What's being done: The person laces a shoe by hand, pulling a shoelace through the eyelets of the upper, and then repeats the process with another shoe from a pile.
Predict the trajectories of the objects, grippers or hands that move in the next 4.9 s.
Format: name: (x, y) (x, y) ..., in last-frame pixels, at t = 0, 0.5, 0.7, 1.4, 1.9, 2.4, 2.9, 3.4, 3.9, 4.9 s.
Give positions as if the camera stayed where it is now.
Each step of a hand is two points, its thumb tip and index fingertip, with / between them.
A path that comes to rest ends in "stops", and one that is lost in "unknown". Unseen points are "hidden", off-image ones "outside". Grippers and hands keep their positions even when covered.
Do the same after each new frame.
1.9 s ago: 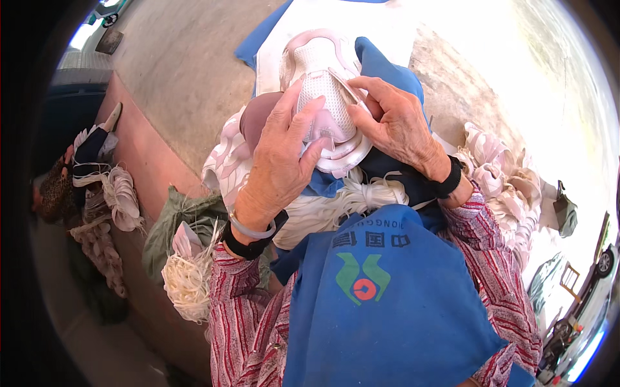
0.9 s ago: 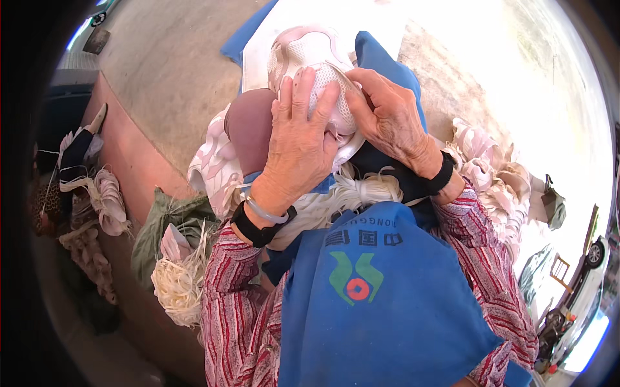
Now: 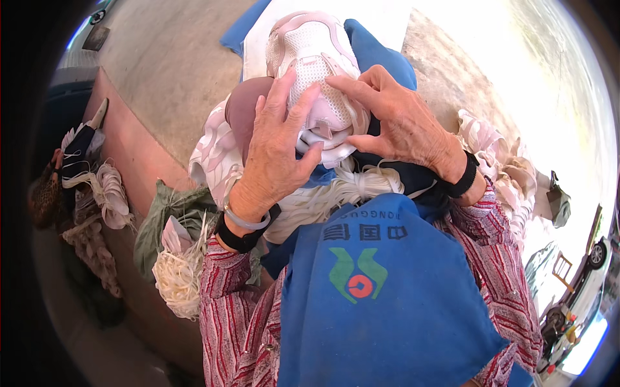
pink and white shoe upper: (318, 87) (322, 83) (317, 85) (338, 88) (326, 69) stops
white flat shoelace: hidden hidden hidden (440, 148) (433, 148) (405, 126) (405, 128) (414, 136) (444, 140) (297, 97)
tied bundle of white laces: (339, 192) (339, 192) (339, 192) (339, 192) (373, 188) (400, 160) (401, 162) (411, 162) (414, 161) (394, 204)
left hand: (313, 133)/(319, 86) (300, 131)/(321, 86) (294, 131)/(312, 93) (320, 119)/(317, 75) (362, 200)/(379, 164) (386, 181)/(399, 143) (393, 172)/(398, 145) (393, 181)/(404, 148) (389, 178)/(411, 146) (277, 65)/(320, 61)
right hand: (351, 128)/(331, 88) (351, 124)/(334, 97) (349, 126)/(335, 100) (464, 154)/(458, 151) (398, 193)/(390, 177) (416, 168)/(414, 155) (418, 173)/(416, 164) (427, 166)/(424, 157) (460, 134)/(456, 132) (354, 137)/(339, 110)

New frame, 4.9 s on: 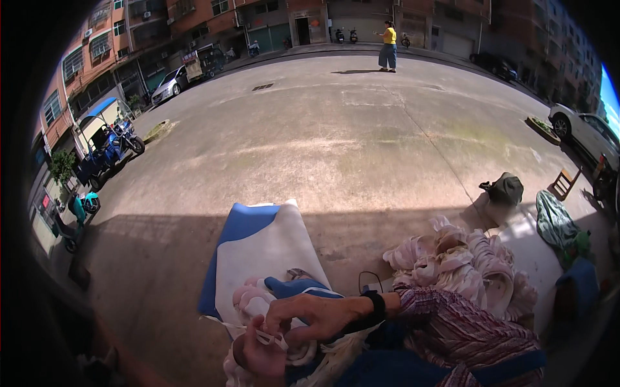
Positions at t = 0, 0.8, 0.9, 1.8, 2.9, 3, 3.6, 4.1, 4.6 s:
white flat shoelace: (263, 336) (290, 297) (293, 292) (253, 344) (248, 351) (257, 358) (240, 338) (251, 342) (255, 328)
left hand: (246, 324)/(263, 313) (209, 346)/(228, 353) (210, 346)/(227, 351) (293, 351)/(305, 351) (216, 362)/(225, 361) (200, 379)/(208, 379) outside (265, 345)/(282, 346) (236, 337)/(246, 328)
right hand: (290, 341)/(278, 334) (367, 246)/(369, 251) (375, 223)/(377, 229) (277, 343)/(282, 345) (281, 352)/(280, 353) (278, 331)/(274, 335) (283, 281)/(271, 278) (272, 324)/(265, 322) (282, 330)/(278, 331)

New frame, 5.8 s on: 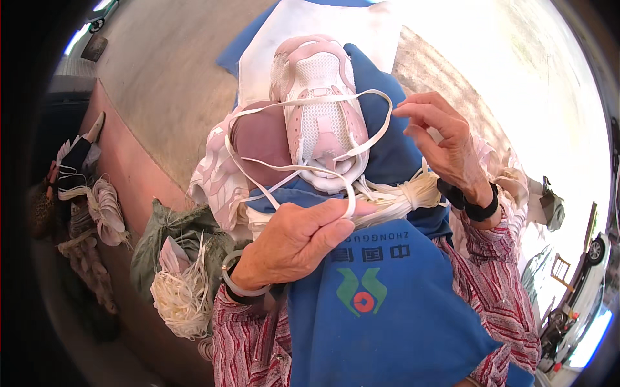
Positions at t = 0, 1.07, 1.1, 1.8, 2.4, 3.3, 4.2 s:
pink and white shoe upper: (324, 114) (311, 122) (314, 120) (317, 117) (321, 113) stops
white flat shoelace: (300, 102) (261, 113) (264, 111) (313, 109) (323, 108) (326, 103) (322, 100)
left hand: (333, 206)/(350, 192) (265, 172)/(263, 171) (249, 167)/(249, 166) (283, 97)/(277, 94) (311, 104)/(305, 96) (312, 97)/(307, 91) (309, 100)/(307, 91)
right hand: (417, 125)/(399, 110) (337, 95)/(333, 89) (340, 96)/(337, 90) (342, 97)/(344, 95) (346, 95)/(345, 95) (341, 93)/(339, 88) (338, 94)/(335, 86)

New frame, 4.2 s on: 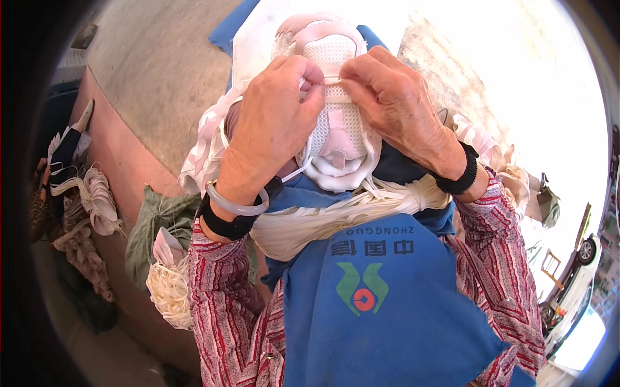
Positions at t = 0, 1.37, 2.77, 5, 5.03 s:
white flat shoelace: (332, 87) (305, 115) (196, 115) (324, 80) (322, 81)
left hand: (317, 86)/(315, 76) (301, 118)/(300, 101) unknown
right hand: (351, 81)/(348, 73) (312, 121)/(303, 117) (378, 100)/(385, 76) (376, 83)/(367, 68) (381, 81)/(372, 67)

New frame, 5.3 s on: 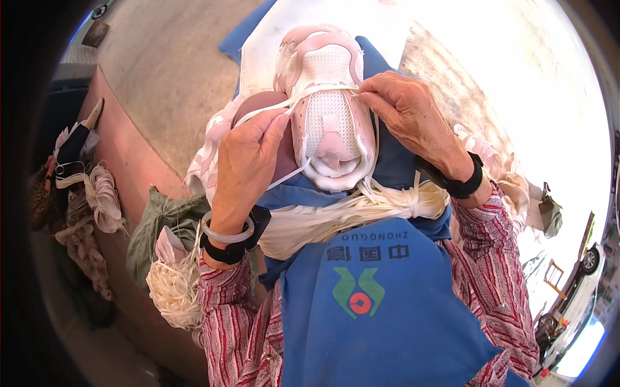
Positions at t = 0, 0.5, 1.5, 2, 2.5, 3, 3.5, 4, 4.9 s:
pink and white shoe upper: (329, 108) (329, 108) (329, 108) (329, 108) (342, 101) (347, 104) (339, 106) (330, 111) (315, 110)
white flat shoelace: (322, 87) (320, 91) (324, 88) (329, 85) (338, 81) (342, 85) (342, 89) (319, 87) (311, 92)
left hand: (283, 119)/(284, 113) (284, 112)/(285, 103) (289, 92)/(290, 88) (301, 91)/(296, 77) (334, 102)/(322, 70) (338, 100)/(332, 96) (342, 103)/(335, 97) (316, 114)/(309, 92) (296, 108)/(299, 83)
right hand: (365, 96)/(365, 92) (352, 92)/(361, 90) (351, 82)/(355, 91) (350, 101)/(363, 77) (368, 103)/(368, 85) (370, 104)/(363, 94) (366, 107)/(358, 96) (341, 99)/(337, 92) (321, 107)/(334, 105)

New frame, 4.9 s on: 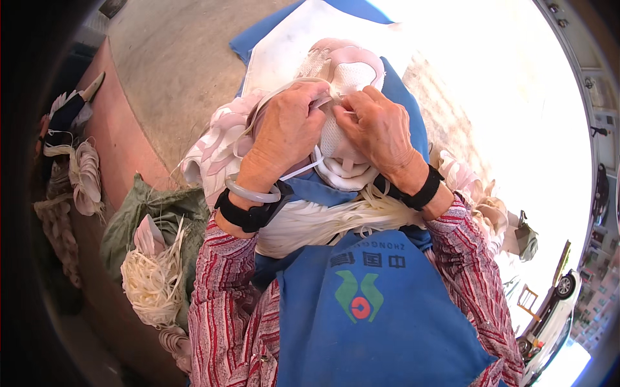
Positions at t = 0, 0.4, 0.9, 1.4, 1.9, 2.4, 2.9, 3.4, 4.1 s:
pink and white shoe upper: (334, 111) (346, 110) (334, 87) (349, 101) (359, 94) (358, 97) (363, 116) (340, 108) (351, 119)
white flat shoelace: (331, 95) (340, 95) (269, 115) (337, 111) (338, 84) (363, 110) (362, 115) (345, 91) (451, 162)
left hand: (315, 107)/(321, 84) (323, 103)/(331, 86) (337, 102)/(336, 90) (347, 108)/(335, 89) (372, 120)/(347, 82) (360, 128)/(335, 89) (352, 162)/(341, 106) (346, 148)/(333, 86) (328, 160)/(339, 116)
right hand: (338, 110)/(349, 111) (338, 105)/(349, 104) (355, 98)/(364, 100) (379, 119)/(389, 130) (395, 71)/(375, 83) (448, 96)/(450, 125) (406, 176)/(408, 180) (354, 144)/(363, 142) unknown

